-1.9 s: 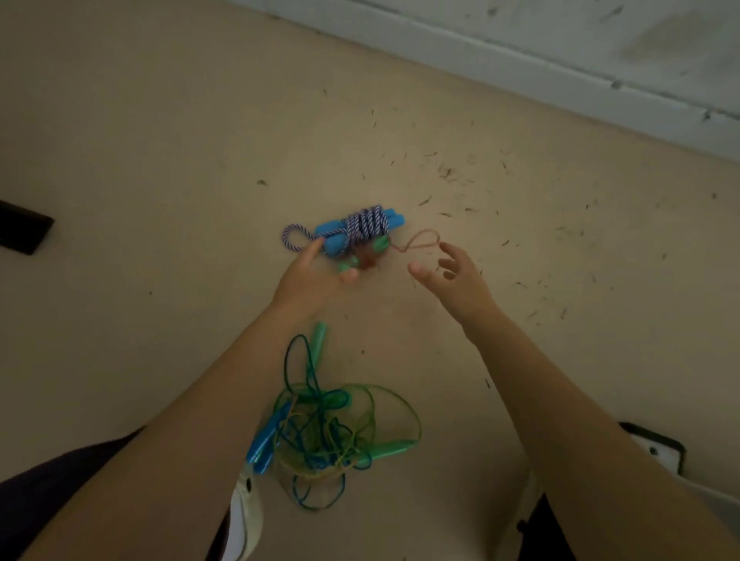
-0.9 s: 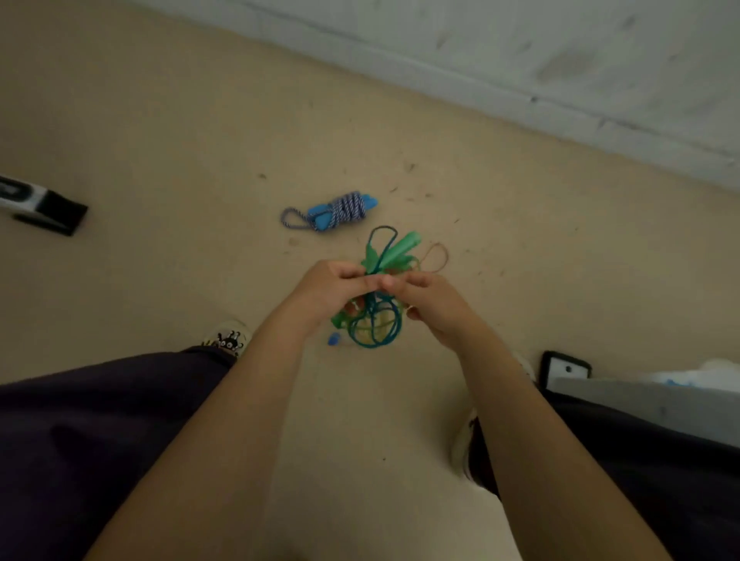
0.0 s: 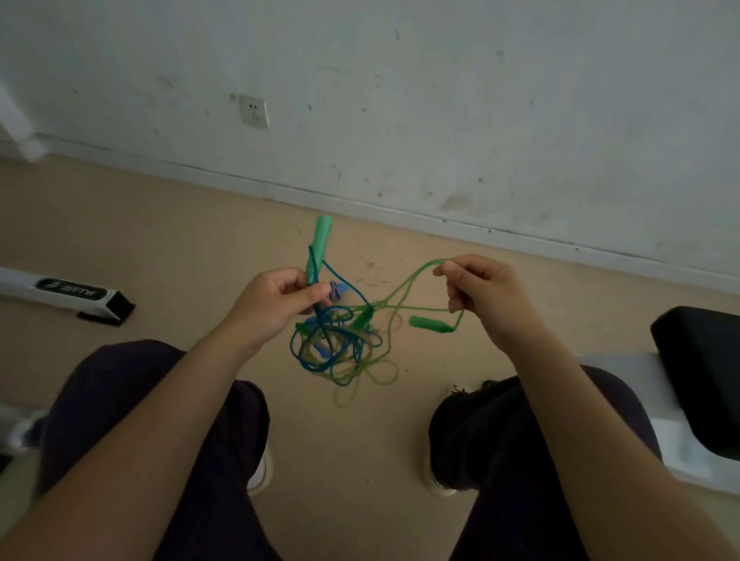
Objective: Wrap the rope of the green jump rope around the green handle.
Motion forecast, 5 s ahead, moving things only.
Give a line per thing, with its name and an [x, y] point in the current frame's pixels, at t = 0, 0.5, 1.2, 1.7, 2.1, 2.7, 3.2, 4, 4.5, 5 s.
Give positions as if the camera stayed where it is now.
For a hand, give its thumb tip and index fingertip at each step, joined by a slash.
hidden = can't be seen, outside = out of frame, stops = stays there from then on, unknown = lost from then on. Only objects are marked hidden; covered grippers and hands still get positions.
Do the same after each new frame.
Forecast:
green jump rope: [399, 303] [393, 322] [364, 290] [381, 310] [379, 306] [371, 304] [372, 312] [374, 314] [384, 323] [356, 326]
blue jump rope: [327, 330] [338, 354] [342, 377] stops
yellow jump rope with green handles: [341, 347] [335, 370] [345, 386] stops
left hand: [327, 288]/[326, 300] [359, 307]/[349, 289] [301, 245]/[308, 257] [381, 361]/[386, 355] [364, 303]/[365, 305] [365, 301]/[367, 301] [359, 290]/[362, 293] [361, 302]/[365, 304] [369, 306]/[357, 314] [375, 305]/[384, 301]
right hand: [445, 266]/[434, 273] [402, 280]/[394, 290] [387, 299]/[400, 317] [389, 272]/[383, 293] [392, 273]/[387, 288] [370, 296]/[372, 303] [371, 302]/[367, 301] [373, 301]/[369, 294] [391, 279]/[372, 299] [381, 283]/[357, 279]

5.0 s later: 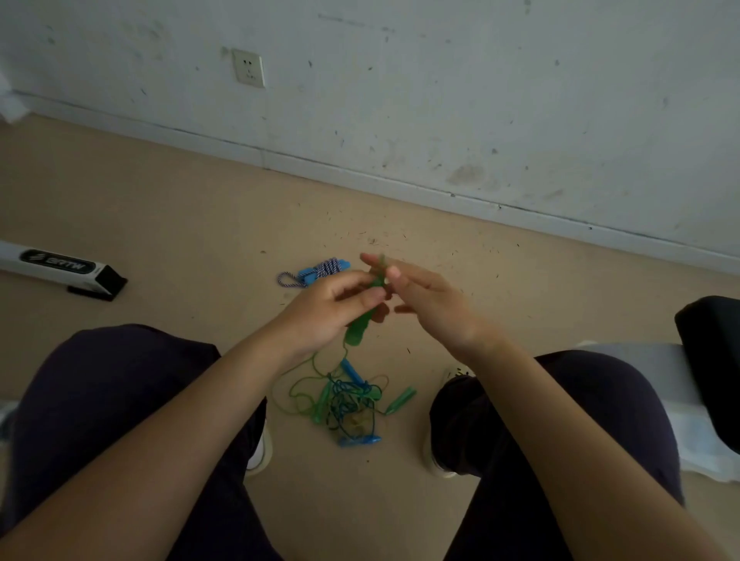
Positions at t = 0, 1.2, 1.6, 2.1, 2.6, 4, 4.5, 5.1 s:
green jump rope: [364, 318] [350, 307] [343, 313] [348, 310] [353, 320] [342, 328] [350, 307] [355, 309]
left hand: [384, 292]/[394, 287] [364, 314]/[357, 328] [373, 303]/[363, 326] [367, 305]/[370, 321] [370, 304]/[355, 334] [368, 300]/[369, 311] [350, 287]/[351, 305] [361, 289]/[359, 309]
right hand: [392, 268]/[364, 262] [419, 256]/[430, 270] [391, 289]/[401, 286] [387, 299]/[391, 301] [386, 303]/[398, 259] [369, 323]/[375, 297] [426, 259]/[432, 261] [415, 266]/[422, 267]

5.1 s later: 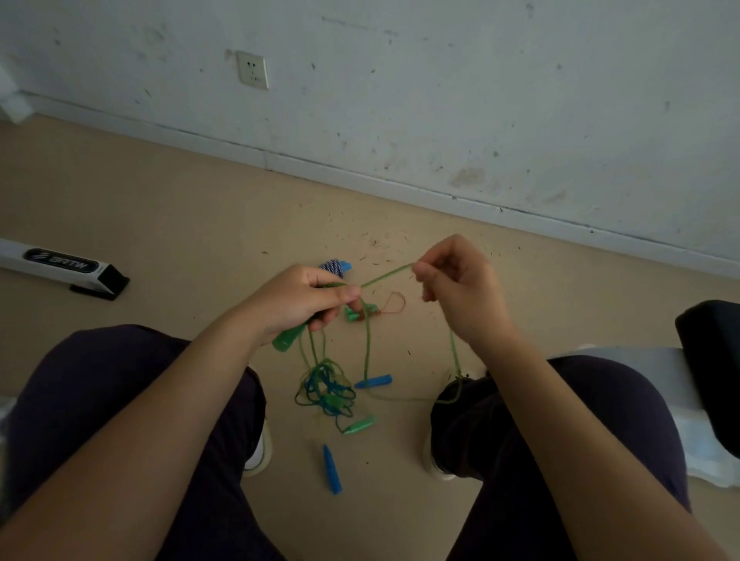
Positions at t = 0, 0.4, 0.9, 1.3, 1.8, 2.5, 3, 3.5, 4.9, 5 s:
green jump rope: [356, 310] [349, 325] [348, 316] [361, 306] [359, 311] [350, 320] [354, 326] [367, 307] stops
blue jump rope: [330, 393] [330, 393] [330, 393] [332, 359] [341, 357] [331, 354] [343, 368] [355, 343] [346, 374] [342, 374]
yellow jump rope with green handles: [338, 407] [338, 407] [338, 407] [326, 391] [321, 380] [326, 389] [325, 389] [356, 372] [340, 383] [330, 389]
left hand: [361, 290]/[360, 310] [383, 302]/[379, 321] [376, 299]/[374, 317] [362, 284]/[365, 298] [367, 306]/[368, 309] [384, 323]/[379, 318] [376, 315]/[382, 310] [374, 313]/[372, 300] [368, 299]/[363, 280] [359, 284]/[364, 281]
right hand: [416, 268]/[422, 269] [379, 310]/[388, 302] [380, 311]/[386, 292] [412, 277]/[418, 267] [423, 265]/[429, 267] [386, 300]/[390, 276] [382, 332]/[387, 323] [393, 287]/[393, 294] [414, 274]/[414, 276] [403, 279]/[405, 282]

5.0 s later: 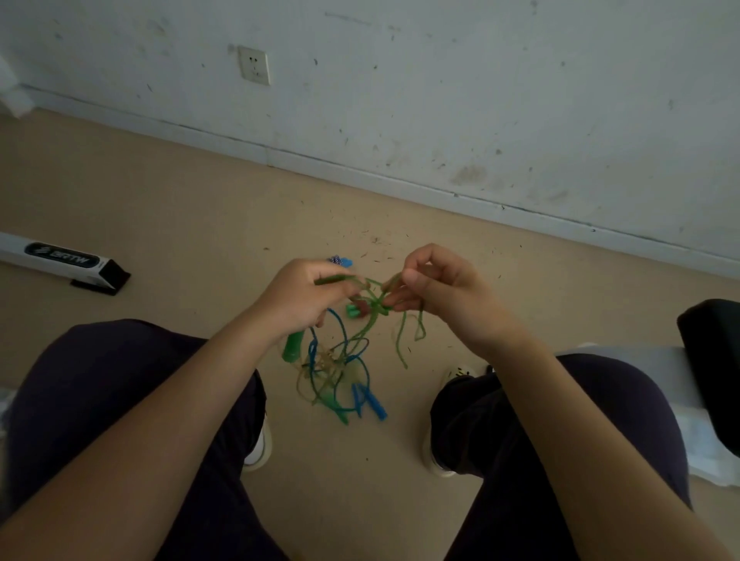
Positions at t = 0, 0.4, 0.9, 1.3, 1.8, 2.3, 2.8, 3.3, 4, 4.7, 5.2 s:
blue jump rope: [343, 368] [330, 390] [357, 394] stops
yellow jump rope with green handles: [332, 382] [332, 413] stops
left hand: [361, 280]/[365, 277] [374, 294]/[366, 312] [345, 253]/[354, 275] [382, 302]/[373, 295] [374, 289]/[373, 296] [364, 262]/[358, 271] [379, 293]/[377, 285] [376, 303]/[377, 289] [371, 288]/[372, 287] [368, 295]/[371, 269] [373, 299]/[374, 271]
right hand: [405, 275]/[407, 277] [439, 258]/[437, 263] [394, 294]/[405, 301] [400, 275]/[390, 288] [381, 304]/[383, 299] [399, 282]/[396, 287] [389, 289]/[386, 298] [388, 290]/[387, 298] [375, 301]/[385, 290] [395, 284]/[399, 286] [381, 295]/[376, 288]

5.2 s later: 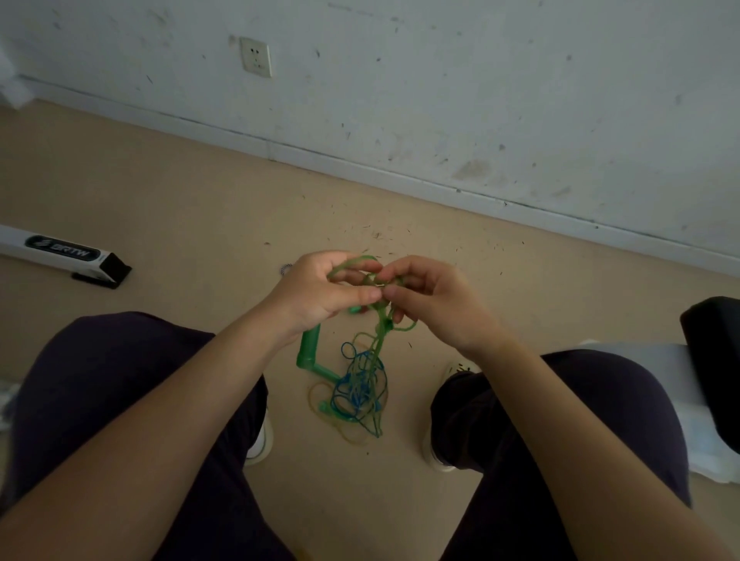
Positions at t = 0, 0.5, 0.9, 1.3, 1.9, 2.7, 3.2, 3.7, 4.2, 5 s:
green jump rope: [372, 307] [373, 311] [373, 310] [373, 313] [372, 312] [360, 299] [363, 299] [370, 308] [355, 320] [357, 309]
left hand: [376, 294]/[377, 266] [374, 289]/[384, 286] [371, 282]/[377, 265] [370, 287]/[370, 280] [372, 289]/[371, 278] [346, 258]/[349, 265] [360, 278]/[362, 273] [370, 280]/[371, 285] [378, 298]/[373, 286] [362, 287]/[361, 281]
right hand: [385, 290]/[380, 283] [386, 284]/[383, 274] [382, 286]/[390, 282] [370, 300]/[382, 292] [380, 291]/[383, 285] [377, 321]/[380, 313] [383, 288]/[384, 277] [393, 272]/[397, 270] [376, 305]/[378, 299] [379, 310]/[387, 307]

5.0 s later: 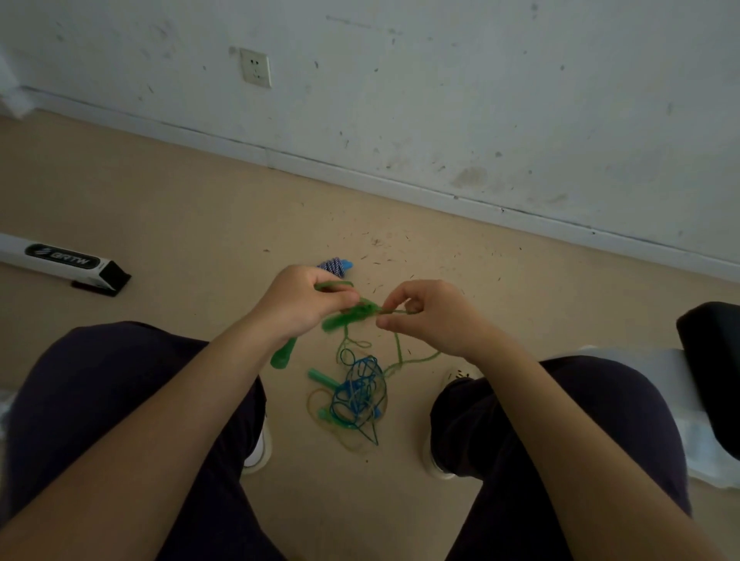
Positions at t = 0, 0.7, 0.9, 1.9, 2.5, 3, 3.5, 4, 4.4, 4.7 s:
green jump rope: [355, 316] [364, 311] [359, 312] [364, 306] [364, 303] [362, 300] [363, 298] [362, 300] [361, 297] [351, 314]
left hand: [361, 294]/[359, 289] [368, 283]/[357, 296] [367, 288]/[355, 302] [361, 294]/[354, 298] [350, 295]/[339, 305] [354, 297]/[347, 303] [352, 293]/[342, 297] [354, 288]/[348, 293] [346, 269]/[354, 279] [360, 274]/[369, 288]
right hand: [377, 317]/[385, 314] [388, 286]/[385, 278] [381, 297]/[375, 285] [395, 279]/[395, 276] [416, 264]/[418, 261] [407, 268]/[411, 267] [427, 258]/[428, 257] [394, 286]/[415, 274] [410, 266]/[409, 266] [368, 309]/[378, 287]

